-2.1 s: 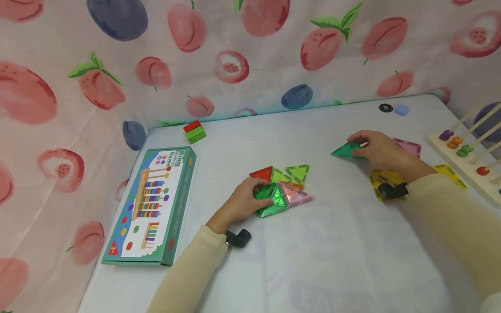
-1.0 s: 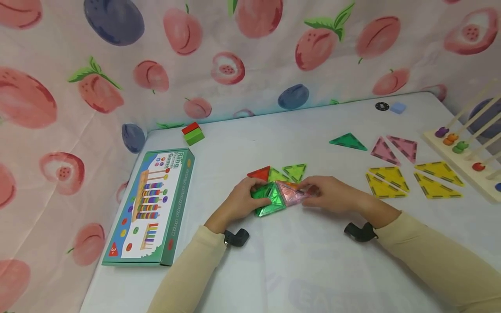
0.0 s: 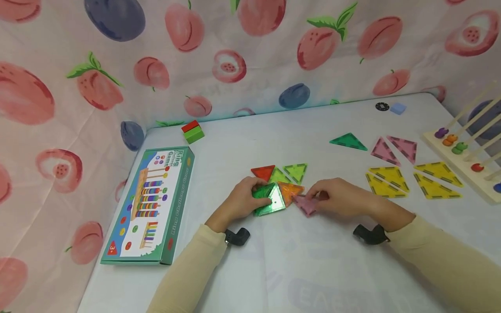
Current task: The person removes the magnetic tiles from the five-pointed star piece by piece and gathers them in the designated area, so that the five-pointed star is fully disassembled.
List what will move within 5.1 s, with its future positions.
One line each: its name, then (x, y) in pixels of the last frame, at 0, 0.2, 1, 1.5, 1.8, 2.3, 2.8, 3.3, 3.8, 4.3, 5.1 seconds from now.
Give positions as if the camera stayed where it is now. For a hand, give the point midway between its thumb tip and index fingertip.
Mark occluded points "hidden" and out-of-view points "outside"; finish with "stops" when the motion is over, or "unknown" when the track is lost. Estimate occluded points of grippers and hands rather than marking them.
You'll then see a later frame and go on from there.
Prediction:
long pink triangle tile: (306, 205) (326, 179) (343, 155) (345, 156) stops
dark green triangle tile: (275, 203) (275, 203) (275, 203) (275, 203) (275, 203) (275, 203) (274, 202) (274, 202) (270, 203) (318, 186) (347, 180)
right hand: (310, 202) (332, 179) (348, 155) (351, 152) (320, 182) (286, 209) (284, 205) (284, 204) (277, 204) (323, 186) (348, 176)

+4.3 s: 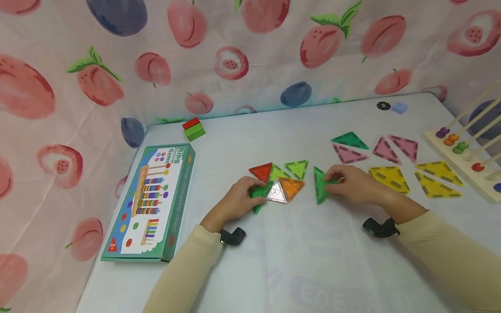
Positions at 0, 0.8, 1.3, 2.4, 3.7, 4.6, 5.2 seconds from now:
dark green triangle tile: (320, 184) (348, 178) stops
dark green triangle tile: (259, 194) (258, 197) (259, 201) (281, 197) (327, 182) stops
left hand: (267, 193) (265, 196) (258, 193) (274, 188) (280, 192) stops
right hand: (325, 185) (349, 175) (300, 193) (291, 191) (329, 176) (330, 179) (382, 178)

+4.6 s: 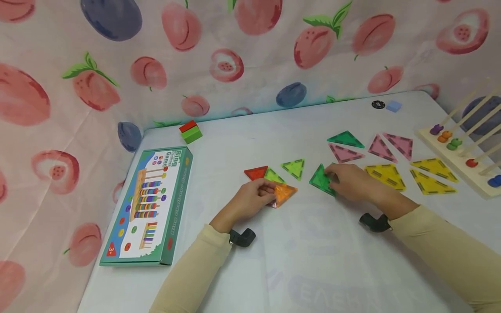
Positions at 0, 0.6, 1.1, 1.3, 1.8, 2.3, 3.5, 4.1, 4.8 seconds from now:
yellow triangle tile: hidden (375, 179) (375, 178) (375, 178) (375, 178) (376, 178) (376, 188) (384, 191) (384, 191)
left hand: (277, 192) (278, 192) (278, 192) (278, 192) (278, 192) (278, 192) (278, 192) (272, 187) (267, 191)
right hand: (327, 178) (378, 175) (379, 176) (379, 177) (380, 176) (380, 176) (381, 184) (382, 158) (294, 186)

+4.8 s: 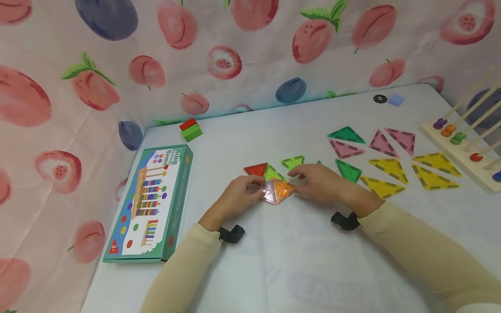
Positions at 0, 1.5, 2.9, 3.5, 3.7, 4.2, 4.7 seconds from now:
orange triangle tile: (282, 190) (276, 194) (298, 206) (315, 210) stops
small light pink triangle tile: (269, 193) (264, 195) (267, 199) (270, 210) stops
left hand: (266, 188) (269, 186) (271, 200) (257, 173) stops
right hand: (293, 183) (282, 190) (296, 203) (296, 180) (282, 173) (273, 175) (266, 171)

